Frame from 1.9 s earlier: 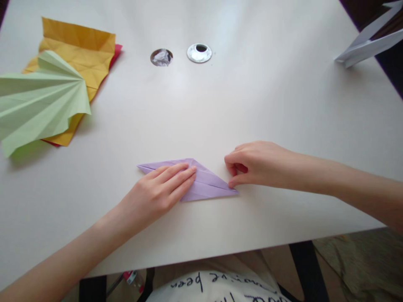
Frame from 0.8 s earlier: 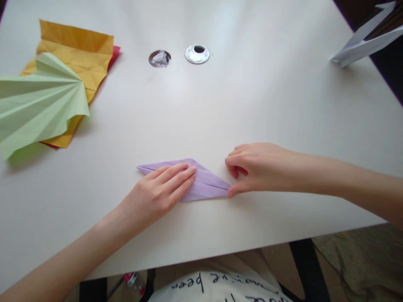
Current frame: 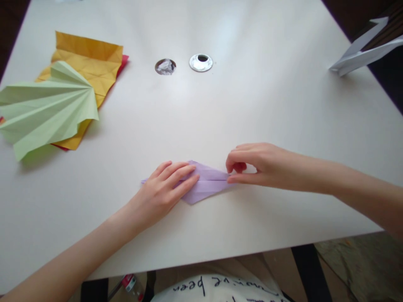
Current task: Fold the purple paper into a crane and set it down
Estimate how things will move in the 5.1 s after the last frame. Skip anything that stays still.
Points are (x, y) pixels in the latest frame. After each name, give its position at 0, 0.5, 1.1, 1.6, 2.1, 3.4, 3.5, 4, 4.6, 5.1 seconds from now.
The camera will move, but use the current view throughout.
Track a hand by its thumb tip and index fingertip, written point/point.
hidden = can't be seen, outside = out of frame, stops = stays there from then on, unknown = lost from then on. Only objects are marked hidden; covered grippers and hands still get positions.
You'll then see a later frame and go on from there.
purple folded paper: (194, 182) (197, 175) (200, 177) (199, 178) (196, 165) (194, 171) (195, 170) (193, 166) stops
left hand: (184, 186)/(198, 178) (186, 187)/(193, 180) (199, 208)/(205, 181) (197, 209)/(205, 182) (187, 182)/(189, 180) (184, 185)/(195, 161) (188, 191)/(195, 161) (184, 190)/(187, 157) (192, 204)/(197, 168) (185, 188)/(193, 174)
right hand: (230, 178)/(233, 177) (221, 169)/(205, 166) (212, 196)/(195, 169) (211, 162)/(198, 139) (206, 166)/(195, 153) (211, 187)/(192, 167) (207, 197)/(192, 157) (206, 195)/(194, 153) (209, 177)/(196, 167) (208, 181)/(198, 169)

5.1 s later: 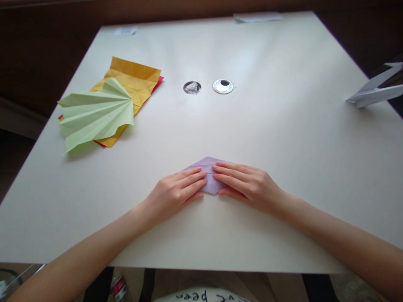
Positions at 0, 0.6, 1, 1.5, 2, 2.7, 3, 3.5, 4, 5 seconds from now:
left hand: (201, 194)/(209, 182) (200, 191)/(206, 187) (199, 188)/(202, 188) (202, 183)/(198, 186) (202, 182)/(207, 179) (201, 183)/(208, 180) (202, 185)/(207, 182) (200, 184)/(208, 182) (200, 187)/(211, 183) (198, 201)/(210, 185)
right hand: (222, 190)/(214, 178) (223, 190)/(218, 186) (222, 186)/(223, 187) (221, 181)/(223, 183) (220, 180)/(224, 182) (220, 179)/(221, 183) (220, 180)/(221, 183) (220, 177)/(220, 180) (223, 178)/(220, 180) (225, 191)/(214, 190)

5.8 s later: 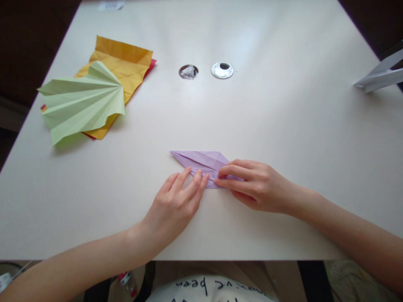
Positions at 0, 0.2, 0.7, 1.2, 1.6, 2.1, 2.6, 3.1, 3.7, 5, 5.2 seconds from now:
purple folded paper: (211, 169) (211, 170) (211, 170) (213, 177) (212, 183) (211, 182) (211, 182) (210, 178) stops
left hand: (194, 193)/(208, 177) (193, 192)/(208, 177) (193, 192)/(208, 177) (195, 191)/(205, 183) (204, 197)/(204, 186) (197, 184)/(205, 178) (208, 201)/(211, 178) (205, 196)/(209, 177) (202, 193)/(204, 191) (202, 191)/(207, 186) (203, 190)/(207, 187)
right hand: (228, 185)/(218, 185) (234, 187)/(224, 189) (243, 191)/(233, 195) (239, 187)/(221, 178) (232, 189)/(219, 184) (229, 195)/(219, 189) (223, 206)/(223, 196) (221, 194)/(217, 189) (223, 193)/(218, 190) (219, 177)/(219, 181) (219, 178)/(219, 181)

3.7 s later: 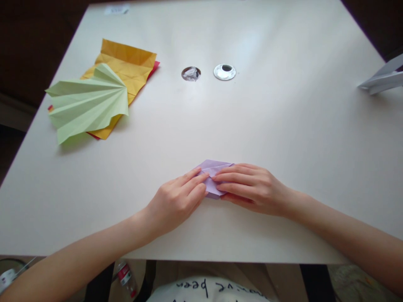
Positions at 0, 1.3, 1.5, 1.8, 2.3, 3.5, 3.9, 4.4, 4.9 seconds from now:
left hand: (204, 193)/(206, 192) (203, 192)/(209, 186) (204, 191)/(208, 187) (204, 192)/(208, 189) (203, 191)/(213, 184) (203, 196)/(212, 185) (206, 197)/(213, 185) (206, 198)/(213, 186) (198, 199)/(200, 197)
right hand: (225, 194)/(219, 191) (221, 178)/(221, 182) (220, 179)/(221, 182) (221, 179)/(222, 184) (221, 179)/(224, 184) (230, 179)/(230, 186) (234, 182)/(237, 185) (226, 190)/(216, 187) (227, 189)/(215, 185)

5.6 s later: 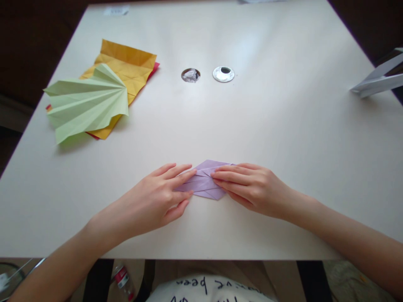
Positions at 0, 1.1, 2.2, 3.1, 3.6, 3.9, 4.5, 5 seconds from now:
left hand: (187, 200)/(194, 199) (196, 195)/(206, 188) (193, 190)/(202, 182) (192, 189)/(206, 180) (191, 178)/(201, 173) (191, 179)/(202, 163) (198, 192)/(210, 182) (200, 196)/(207, 193)
right hand: (226, 187)/(215, 185) (221, 197)/(213, 186) (230, 186)/(217, 186) (225, 184)/(214, 173) (237, 168)/(236, 161) (234, 163)/(233, 159) (223, 189)/(214, 180) (223, 194)/(216, 191)

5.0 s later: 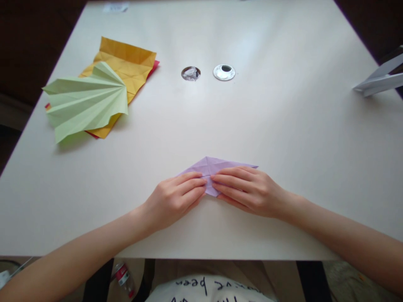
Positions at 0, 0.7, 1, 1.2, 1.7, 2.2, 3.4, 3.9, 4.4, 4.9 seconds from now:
left hand: (200, 196)/(206, 193) (202, 182)/(205, 182) (201, 182)/(204, 183) (201, 182)/(205, 183) (201, 183)/(209, 182) (200, 183)/(213, 180) (203, 194)/(212, 180) (199, 187)/(207, 176) (185, 184)/(189, 177) (199, 191)/(205, 180)
right hand: (223, 194)/(215, 191) (219, 178)/(221, 180) (219, 182)/(221, 180) (220, 178)/(223, 182) (219, 177)/(222, 182) (219, 177)/(222, 182) (231, 180)/(221, 182) (224, 189)/(211, 182) stops

